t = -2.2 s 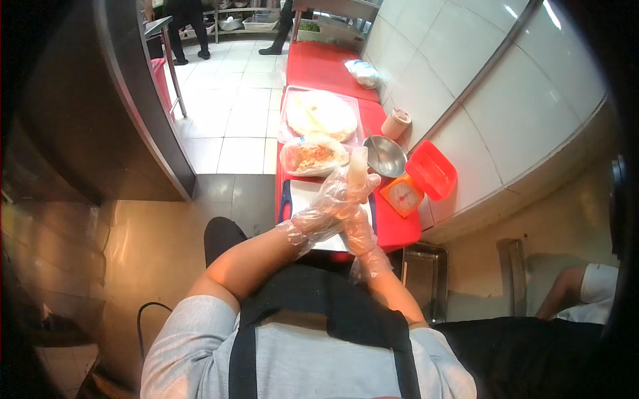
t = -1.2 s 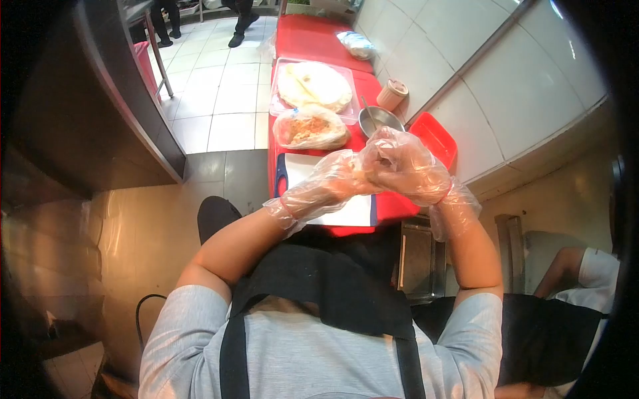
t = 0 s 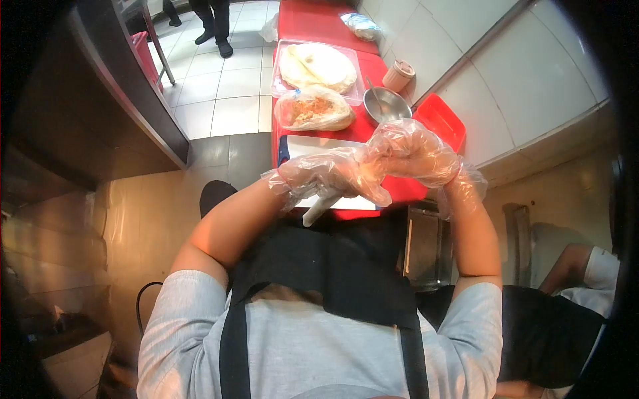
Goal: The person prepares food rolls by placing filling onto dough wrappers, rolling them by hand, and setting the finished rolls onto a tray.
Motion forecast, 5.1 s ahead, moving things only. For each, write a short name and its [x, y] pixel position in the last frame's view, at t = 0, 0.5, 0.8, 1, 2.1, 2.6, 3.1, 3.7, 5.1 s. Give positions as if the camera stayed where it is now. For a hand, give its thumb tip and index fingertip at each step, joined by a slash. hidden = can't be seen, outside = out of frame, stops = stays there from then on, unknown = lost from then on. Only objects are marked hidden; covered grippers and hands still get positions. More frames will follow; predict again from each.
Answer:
filled spring roll: [361, 163] [361, 160] [364, 161] [365, 164] [350, 159] [360, 167] [378, 136] [361, 152] [359, 133]
left hand: [384, 201]/[387, 173] [381, 190]/[377, 180] [381, 199]/[387, 172] [385, 190]/[388, 177] [365, 174]/[364, 170] [384, 196]/[389, 168] [409, 163]/[385, 160] [369, 172]/[366, 150] [387, 171]/[379, 146]
right hand: [376, 167]/[371, 157] [377, 176]/[369, 165] [375, 177]/[364, 161] [359, 179]/[361, 162] [364, 193]/[354, 163] [405, 154]/[378, 148] [404, 164]/[390, 157] [334, 166]/[334, 154] [365, 162]/[369, 157]

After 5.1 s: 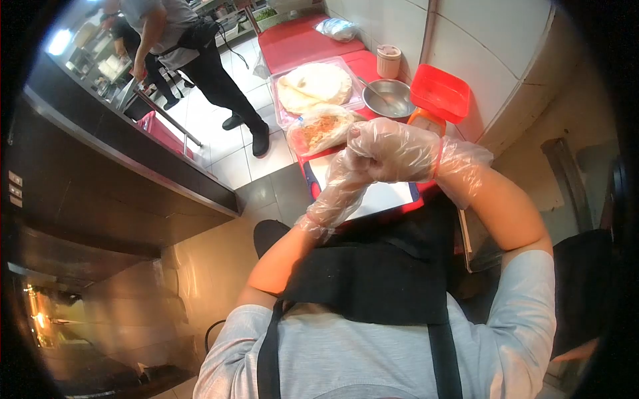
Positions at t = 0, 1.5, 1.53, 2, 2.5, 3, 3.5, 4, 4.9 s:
filled spring roll: [354, 140] [351, 156] [348, 154] [351, 158] [356, 168] [480, 197] [465, 221] stops
left hand: [390, 165]/[376, 144] [380, 172]/[384, 153] [374, 165]/[378, 149] [345, 176]/[336, 155] [349, 176]/[350, 168] [356, 177]/[358, 171] [347, 195]/[349, 190] [347, 193]/[346, 189] [317, 101]/[311, 97]
right hand: [362, 166]/[364, 161] [359, 172]/[348, 150] [384, 153]/[359, 137] [379, 171]/[376, 152] [360, 186]/[360, 167] [474, 204]/[480, 198] [474, 219]/[471, 218] [466, 216]/[467, 213] [372, 178]/[371, 158]

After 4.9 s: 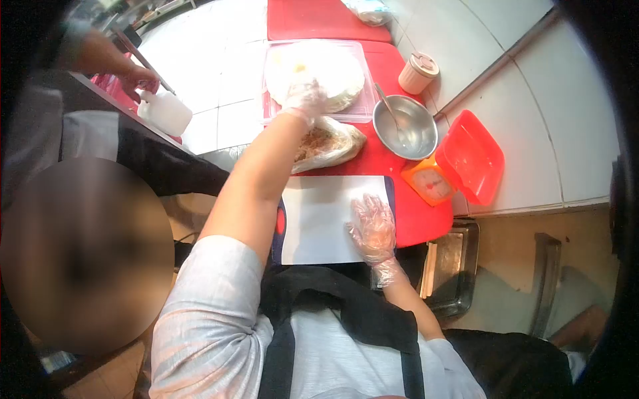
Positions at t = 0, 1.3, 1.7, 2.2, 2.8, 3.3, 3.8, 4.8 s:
thin dough wrapper: [312, 78] [333, 224] [326, 223] [330, 219] [331, 221] [363, 241] [372, 234] [346, 197]
thin dough wrapper: [312, 76] [332, 216] [326, 213] [330, 208] [332, 209] [333, 202] [194, 62] [316, 72]
left hand: [313, 93]/[307, 85] [288, 229]/[286, 217] [360, 271]/[363, 262] [358, 263]/[355, 254] [363, 278]/[359, 269] [315, 229]/[320, 230] [203, 88]/[206, 55] [284, 216]/[292, 211]
right hand: [351, 225]/[357, 200] [382, 232]/[391, 219] [373, 240]/[376, 239] [400, 253]/[395, 251] [381, 251]/[376, 251] [391, 248]/[383, 238] [416, 242]/[421, 229] [420, 230]/[415, 219]

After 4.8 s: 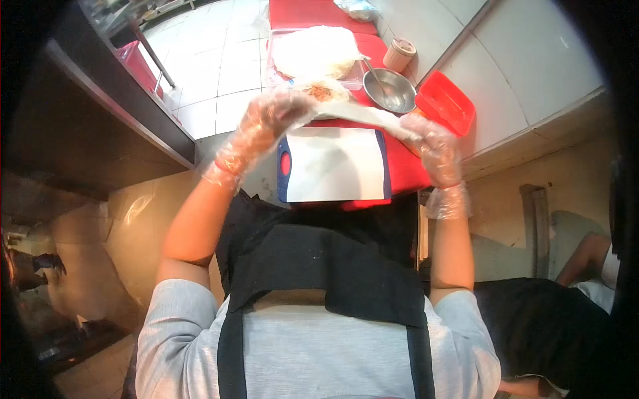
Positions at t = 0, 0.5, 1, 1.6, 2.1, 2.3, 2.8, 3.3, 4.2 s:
thin dough wrapper: [349, 113] [335, 161] [329, 163] [335, 163] stops
plastic bag of filling: [319, 93] [319, 93] [319, 93] [328, 95] [327, 104] [319, 105] [313, 104] [325, 100] [322, 101]
left hand: [304, 116]/[311, 110] [309, 202]/[317, 190] [277, 115]/[260, 115] [306, 88]/[311, 86] [314, 120]/[309, 96] [320, 109]/[308, 85] [321, 111]/[315, 85] [327, 111]/[323, 87] [315, 101]/[317, 99]
right hand: [411, 134]/[405, 123] [394, 177]/[384, 166] [357, 147]/[355, 139] [350, 86]/[349, 86] [341, 112]/[334, 94] [340, 115]/[334, 99] [328, 109]/[326, 97] [333, 97]/[339, 86] [315, 91]/[313, 86]

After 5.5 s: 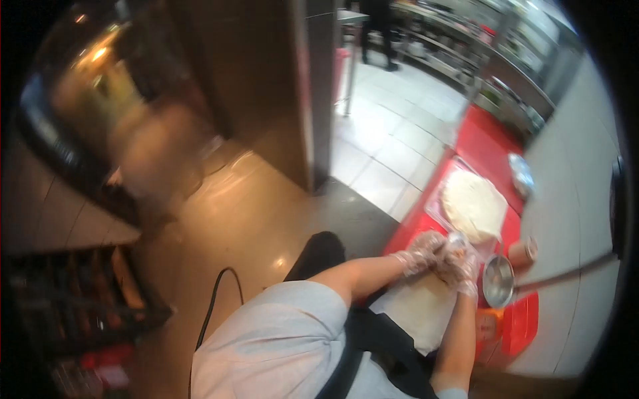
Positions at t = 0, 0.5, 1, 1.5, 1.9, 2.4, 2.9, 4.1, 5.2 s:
portion of shredded filling: hidden [455, 267] [534, 305] [519, 321] [418, 318] stops
left hand: [443, 258]/[445, 248] [453, 251]/[447, 257] [410, 273]/[422, 251] [404, 288]/[417, 262] [406, 289]/[416, 262] [409, 293]/[423, 270] [394, 291]/[405, 275] [451, 250]/[447, 248] [452, 257]/[456, 239]
right hand: [452, 246]/[453, 248] [456, 247]/[456, 250] [542, 288]/[542, 289] [529, 310]/[534, 304] [556, 327]/[559, 321] [546, 327]/[549, 321] [485, 278]/[486, 274] [439, 306]/[449, 299] [445, 264]/[455, 259]

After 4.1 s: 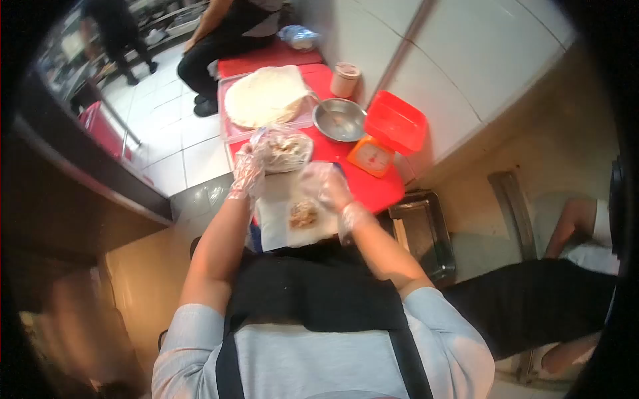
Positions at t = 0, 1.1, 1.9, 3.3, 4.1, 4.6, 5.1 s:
left hand: [266, 145]/[264, 147] [256, 151]/[254, 135] [264, 157]/[266, 149] [278, 194]/[281, 187] [263, 178]/[263, 168] [327, 190]/[323, 165] [261, 209]/[254, 191]
right hand: [299, 191]/[303, 177] [262, 161]/[270, 148] [273, 154]/[278, 148] [397, 97]/[401, 89] [401, 204]/[401, 201] [401, 125]/[397, 120] [411, 105]/[414, 94]

